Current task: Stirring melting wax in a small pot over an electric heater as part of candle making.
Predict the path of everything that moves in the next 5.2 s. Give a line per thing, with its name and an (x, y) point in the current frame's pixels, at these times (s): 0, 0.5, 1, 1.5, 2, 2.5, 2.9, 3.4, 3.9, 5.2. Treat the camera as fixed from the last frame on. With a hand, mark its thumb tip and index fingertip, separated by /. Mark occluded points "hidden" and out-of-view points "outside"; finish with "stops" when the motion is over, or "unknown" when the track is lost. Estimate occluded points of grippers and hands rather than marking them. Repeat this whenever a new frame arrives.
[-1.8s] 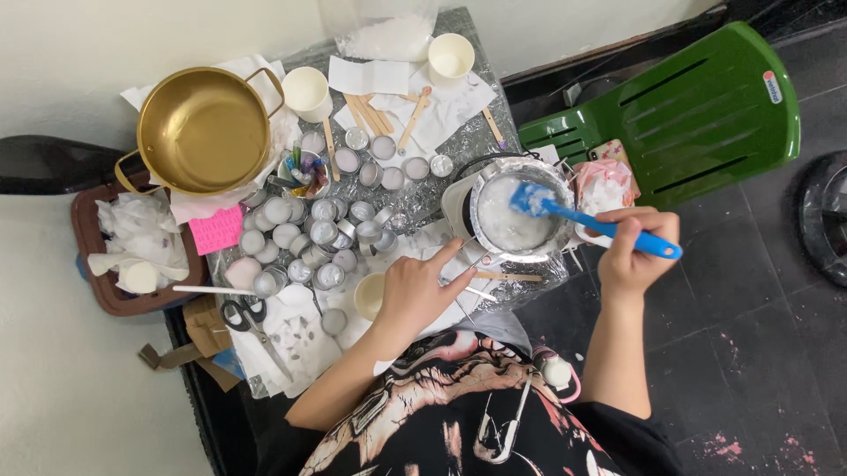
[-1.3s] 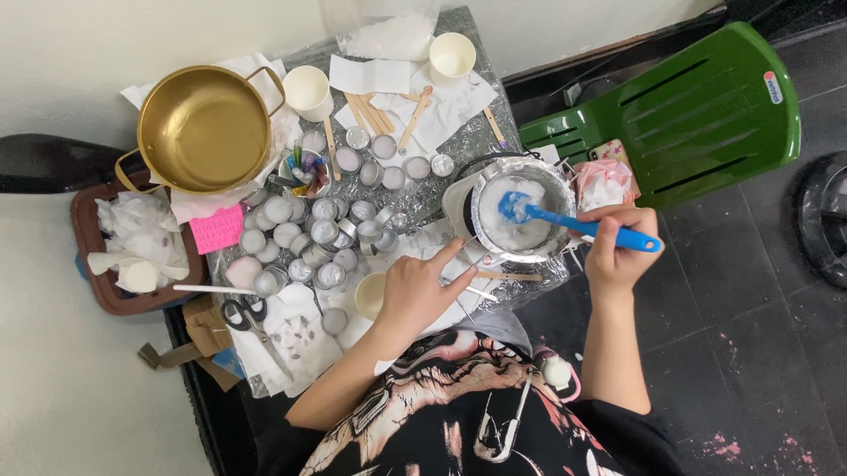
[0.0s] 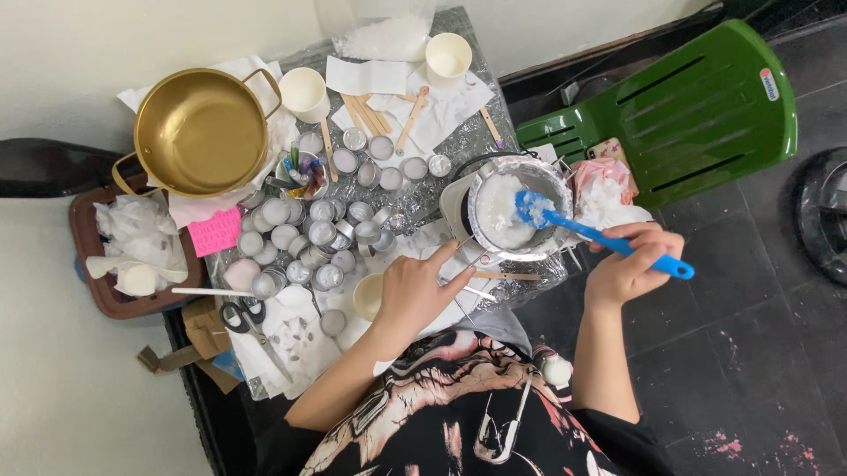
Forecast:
blue silicone spatula: (598, 237) (515, 266) (556, 242) (560, 240) (556, 226) (558, 208) (555, 214) (568, 196) (571, 241) (645, 279)
right hand: (663, 243)/(641, 240) (502, 316)/(514, 286) (574, 261)/(570, 249) (589, 247)/(576, 242) (595, 223)/(582, 223) (585, 199)/(587, 200) (567, 207)/(570, 214) (552, 199)/(585, 200) (565, 233)/(574, 238) (707, 309)/(686, 280)

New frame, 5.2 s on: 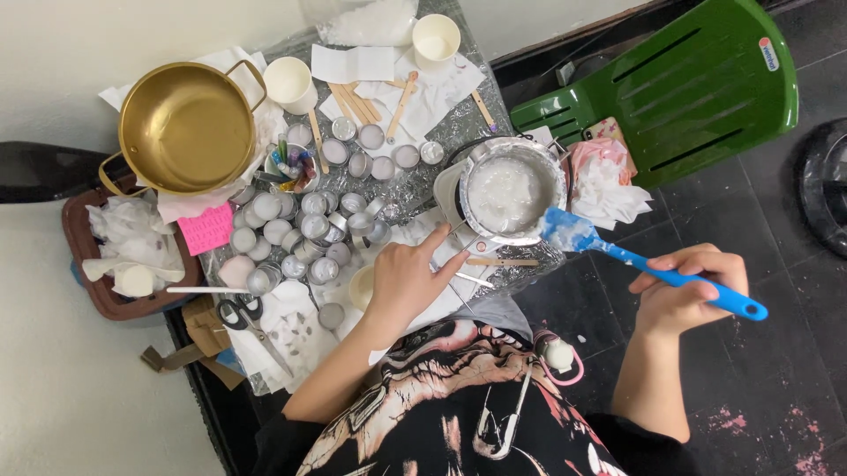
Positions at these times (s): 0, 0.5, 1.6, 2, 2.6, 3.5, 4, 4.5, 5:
blue silicone spatula: (646, 264) (653, 232) (622, 195) (624, 219) (610, 245) (581, 252) (587, 242) (553, 225) (602, 212)
right hand: (710, 294)/(689, 264) (732, 240)/(694, 228) (654, 204)/(637, 198) (676, 239)/(649, 221) (662, 288)/(630, 279) (618, 281)/(595, 273) (639, 266)/(603, 258) (603, 219)/(577, 233) (659, 196)/(626, 215)

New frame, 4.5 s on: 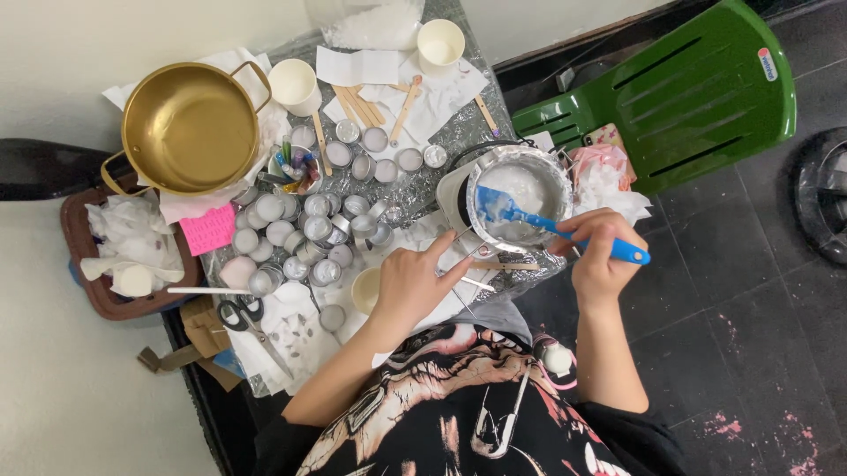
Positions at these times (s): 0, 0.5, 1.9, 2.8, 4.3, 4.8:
blue silicone spatula: (557, 229) (605, 217) (570, 243) (556, 276) (564, 249) (547, 290)
left hand: (469, 261)/(452, 234) (469, 262)/(454, 235) (469, 262)/(452, 233) (468, 260)/(451, 231) (466, 264)/(451, 244) (469, 261)/(458, 251)
right hand: (607, 223)/(581, 237) (661, 202)/(628, 220) (618, 266)/(591, 254) (593, 317)/(569, 299) (601, 286)/(620, 274) (574, 340)/(582, 337)

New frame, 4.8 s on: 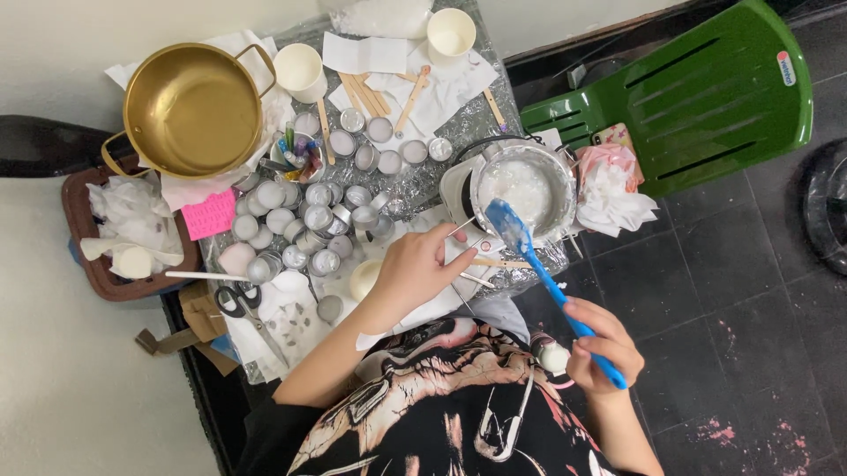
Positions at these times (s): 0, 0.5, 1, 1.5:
blue silicone spatula: (551, 286) (553, 285) (543, 287) (559, 250)
right hand: (576, 337)/(584, 334) (575, 327)/(583, 327) (560, 328)/(572, 332) (585, 284)/(603, 284)

